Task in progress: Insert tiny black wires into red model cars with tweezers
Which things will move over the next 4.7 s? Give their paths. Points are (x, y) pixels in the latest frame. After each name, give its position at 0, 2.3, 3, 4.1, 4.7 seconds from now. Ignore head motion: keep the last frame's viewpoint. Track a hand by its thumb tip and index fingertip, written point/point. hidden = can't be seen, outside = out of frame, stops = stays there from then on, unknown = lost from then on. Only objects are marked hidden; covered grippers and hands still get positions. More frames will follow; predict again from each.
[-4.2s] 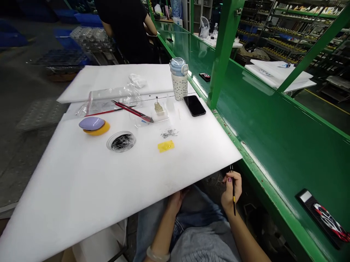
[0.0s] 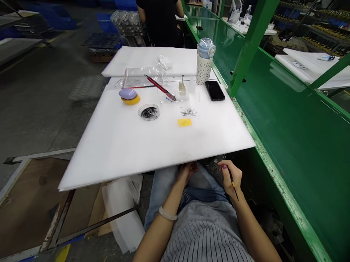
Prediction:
black tweezers with yellow band: (232, 181) hidden (213, 160) hidden (202, 132)
red and white model car on black base: hidden hidden (201, 140) (178, 153) (182, 154)
thin glue applicator needle: (183, 79) (183, 79) (183, 79) hidden (186, 139)

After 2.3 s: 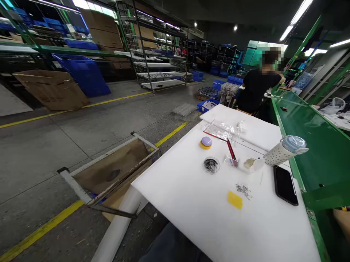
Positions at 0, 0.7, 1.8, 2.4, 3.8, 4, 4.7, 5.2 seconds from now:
black tweezers with yellow band: hidden outside hidden (260, 257) (263, 171) (290, 186) (260, 178) (256, 179)
red and white model car on black base: hidden (246, 255) (211, 234) (213, 233) (215, 230) (214, 231) (219, 227) (218, 227)
thin glue applicator needle: (257, 159) (257, 159) hidden (231, 233) (254, 158) stops

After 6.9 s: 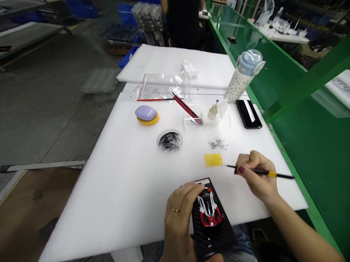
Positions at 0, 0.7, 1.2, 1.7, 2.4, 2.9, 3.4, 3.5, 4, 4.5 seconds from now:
black tweezers with yellow band: (260, 172) (255, 212) (250, 207) (249, 208) (247, 207) (248, 208) (247, 207) (247, 208) (248, 208) (258, 203)
left hand: outside/(202, 188) (223, 238)/(205, 188) (213, 217)/(207, 189) (209, 212)/(207, 189) (208, 213)/(207, 189) (204, 204)/(206, 189) (204, 208)/(204, 188) (205, 208)/(205, 189) (208, 209)/(205, 188) (224, 233)/(208, 191)
right hand: (237, 166)/(249, 173) (233, 200)/(242, 208) (231, 202)/(243, 208) (230, 202)/(241, 210) (229, 200)/(239, 208) (230, 202)/(239, 210) (229, 203)/(240, 211) (230, 204)/(240, 211) (229, 202)/(239, 210) (246, 197)/(252, 199)

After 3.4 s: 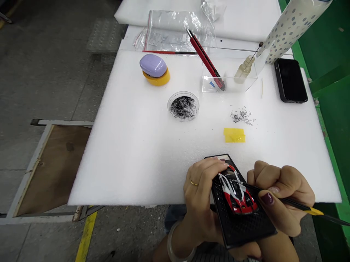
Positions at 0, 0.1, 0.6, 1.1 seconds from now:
black tweezers with yellow band: (292, 202) (293, 203) (294, 203) (316, 201)
left hand: (225, 188)/(226, 167) (226, 189)/(227, 168) (231, 191)/(227, 167) (255, 225)/(231, 171)
right hand: (264, 192)/(276, 202) (264, 192)/(277, 203) (264, 190)/(276, 202) (295, 190)/(300, 193)

